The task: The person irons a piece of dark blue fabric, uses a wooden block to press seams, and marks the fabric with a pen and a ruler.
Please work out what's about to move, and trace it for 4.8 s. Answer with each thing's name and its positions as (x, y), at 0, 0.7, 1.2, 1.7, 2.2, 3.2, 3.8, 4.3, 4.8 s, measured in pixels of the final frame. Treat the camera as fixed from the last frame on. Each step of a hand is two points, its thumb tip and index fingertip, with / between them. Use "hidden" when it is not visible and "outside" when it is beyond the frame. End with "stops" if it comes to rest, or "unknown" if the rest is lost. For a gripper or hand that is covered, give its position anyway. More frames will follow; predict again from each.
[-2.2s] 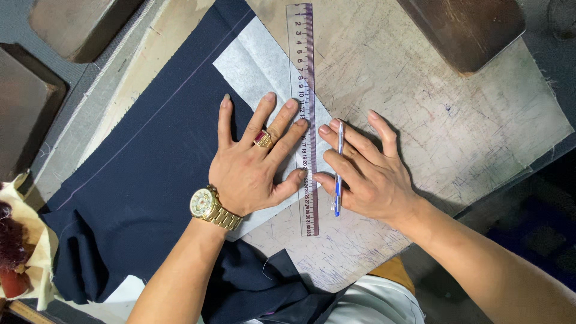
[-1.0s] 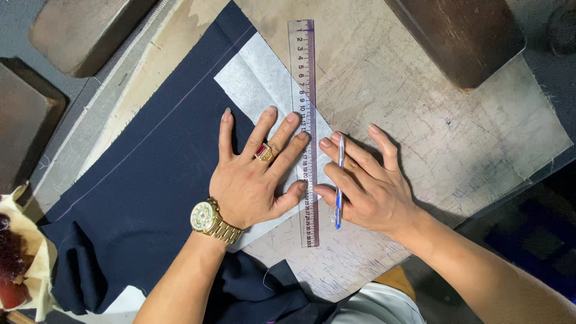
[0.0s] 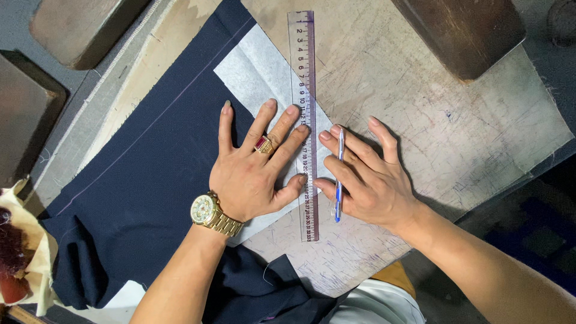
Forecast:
blue and white pen: (339, 176) (339, 176) (339, 175) (340, 175) (339, 175) (385, 168) (354, 213) (347, 236) (354, 237)
left hand: (306, 175)/(306, 128) (309, 176)/(307, 128) (309, 178)/(306, 129) (309, 176)/(306, 128) (309, 176)/(306, 128) (300, 156)/(304, 125) stops
right hand: (314, 177)/(330, 163) (314, 178)/(327, 163) (313, 179)/(328, 164) (311, 180)/(328, 164) (312, 178)/(328, 163) (363, 170)/(361, 139) (327, 204)/(325, 198) (321, 230)/(323, 226) (322, 237)/(324, 235)

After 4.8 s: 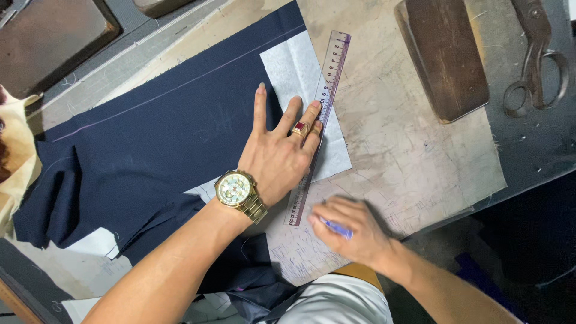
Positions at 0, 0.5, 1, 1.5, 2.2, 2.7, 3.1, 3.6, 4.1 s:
blue and white pen: (335, 227) (436, 161) stops
pink tailor's chalk: hidden hidden hidden hidden outside outside outside outside (343, 238)
dark blue fabric with white interfacing: (176, 138) (176, 138) (178, 140) (182, 140) (183, 147) (185, 149) (188, 151) (182, 149) (177, 146)
left hand: (311, 144)/(319, 123) (304, 169)/(318, 124) (308, 154)/(321, 125) (309, 146)/(320, 127) (304, 171)/(318, 114) outside outside outside (333, 240)/(344, 230)
right hand: (311, 218)/(312, 219) (368, 159)/(381, 135) (330, 165)/(334, 135) (318, 168)/(326, 135) (313, 171)/(321, 128) (312, 173)/(320, 131) (319, 172)/(325, 133) stops

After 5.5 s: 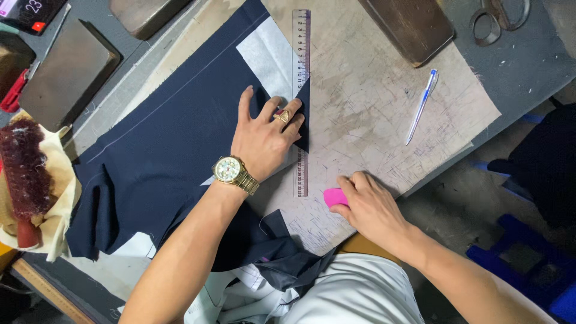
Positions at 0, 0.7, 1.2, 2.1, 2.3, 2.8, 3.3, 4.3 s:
clear plastic ruler: (301, 103) (301, 103) (301, 103) (301, 103) (301, 103) (301, 103) (301, 103) (263, 139)
blue and white pen: (421, 106) (421, 106) (421, 106) (421, 106) (421, 106) (421, 106) (419, 110) (436, 97)
pink tailor's chalk: (336, 197) (325, 81) (324, 80) (351, 172) (360, 177) outside outside outside
dark blue fabric with white interfacing: (184, 144) (187, 143) (186, 141) (186, 146) (178, 149) (172, 162) stops
left hand: (298, 131)/(301, 118) (298, 133)/(301, 118) (300, 130)/(303, 117) (300, 133)/(304, 116) (325, 158)/(333, 137) outside outside (323, 164)/(321, 169)
right hand: (336, 209)/(341, 182) (326, 78)/(323, 77) (325, 77)/(319, 77) (355, 166)/(351, 154) (367, 167)/(364, 156) (309, 173)/(306, 166) (404, 132)/(415, 125) (447, 125)/(447, 98)

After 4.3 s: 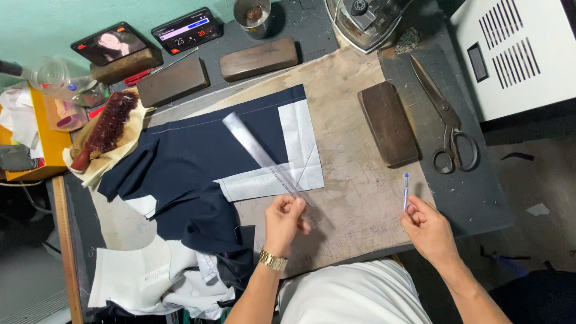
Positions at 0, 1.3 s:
clear plastic ruler: (270, 167) (288, 166)
blue and white pen: (406, 195) (332, 155)
left hand: (301, 201)/(299, 205) (320, 184)/(294, 164)
right hand: (404, 217)/(411, 198) (309, 155)/(308, 156)

